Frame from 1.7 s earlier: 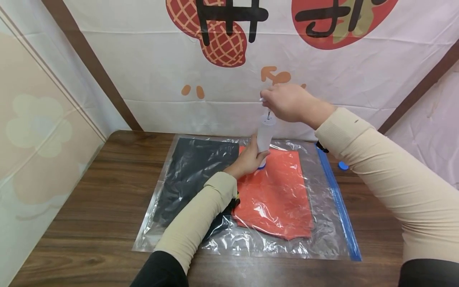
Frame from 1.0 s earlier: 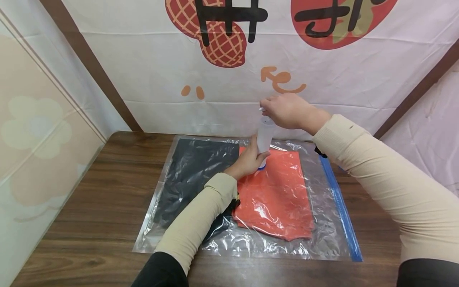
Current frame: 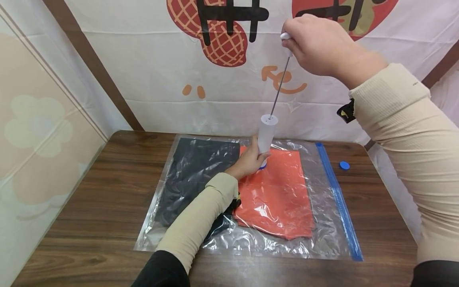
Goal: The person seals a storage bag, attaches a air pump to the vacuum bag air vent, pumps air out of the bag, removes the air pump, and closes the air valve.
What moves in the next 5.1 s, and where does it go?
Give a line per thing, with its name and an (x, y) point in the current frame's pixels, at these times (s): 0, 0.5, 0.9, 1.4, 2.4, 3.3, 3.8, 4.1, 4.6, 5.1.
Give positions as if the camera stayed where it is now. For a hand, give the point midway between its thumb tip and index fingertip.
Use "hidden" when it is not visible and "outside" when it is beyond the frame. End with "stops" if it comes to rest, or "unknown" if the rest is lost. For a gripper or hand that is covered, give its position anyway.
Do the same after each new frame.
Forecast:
right hand: (276, 42) (265, 79) (259, 103) (256, 113) (277, 44) (262, 92) (258, 114) (259, 110) (268, 69) (275, 42)

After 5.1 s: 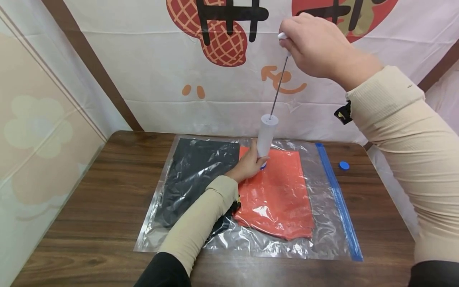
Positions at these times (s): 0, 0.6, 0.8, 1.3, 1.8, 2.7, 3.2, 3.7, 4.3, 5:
right hand: (275, 43) (261, 96) (258, 109) (255, 114) (261, 97) (268, 55) (260, 102) (258, 115) (259, 106) (277, 41)

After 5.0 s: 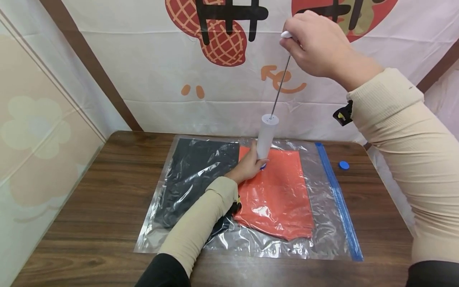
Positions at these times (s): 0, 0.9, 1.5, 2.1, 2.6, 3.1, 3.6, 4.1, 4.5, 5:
right hand: (276, 41) (260, 105) (258, 115) (265, 79) (274, 42) (263, 93) (258, 114) (262, 100) (269, 63) (273, 40)

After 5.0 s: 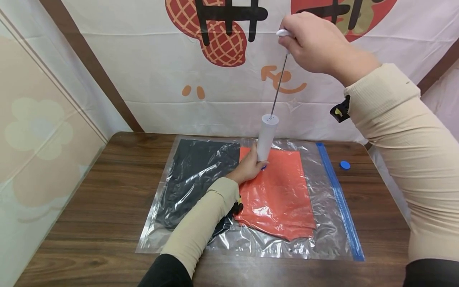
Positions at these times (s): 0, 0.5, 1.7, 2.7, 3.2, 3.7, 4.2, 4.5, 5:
right hand: (273, 40) (263, 88) (266, 76) (264, 86) (259, 114) (263, 94) (275, 45) (274, 49) (262, 98)

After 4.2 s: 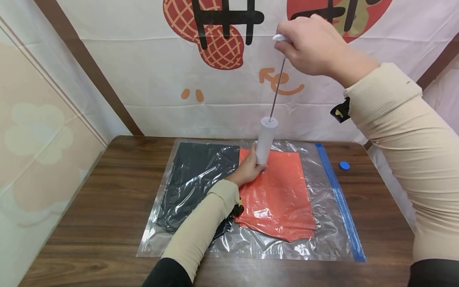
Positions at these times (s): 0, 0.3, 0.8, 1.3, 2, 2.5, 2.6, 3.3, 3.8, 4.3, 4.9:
right hand: (271, 48) (270, 52) (260, 100) (256, 117) (263, 81) (270, 48) (271, 46) (258, 106) (255, 116) (260, 95) (265, 60)

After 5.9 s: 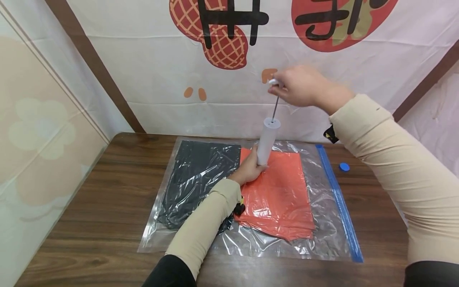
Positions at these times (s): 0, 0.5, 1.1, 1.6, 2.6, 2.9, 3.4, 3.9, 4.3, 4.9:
left hand: (255, 154) (255, 155) (255, 154) (255, 154) (253, 145) (253, 145) (252, 146) (252, 146) (249, 145) (254, 145)
right hand: (265, 91) (259, 118) (263, 114) (255, 128) (255, 130) (255, 131) (254, 132) (260, 133) (261, 135) (257, 137)

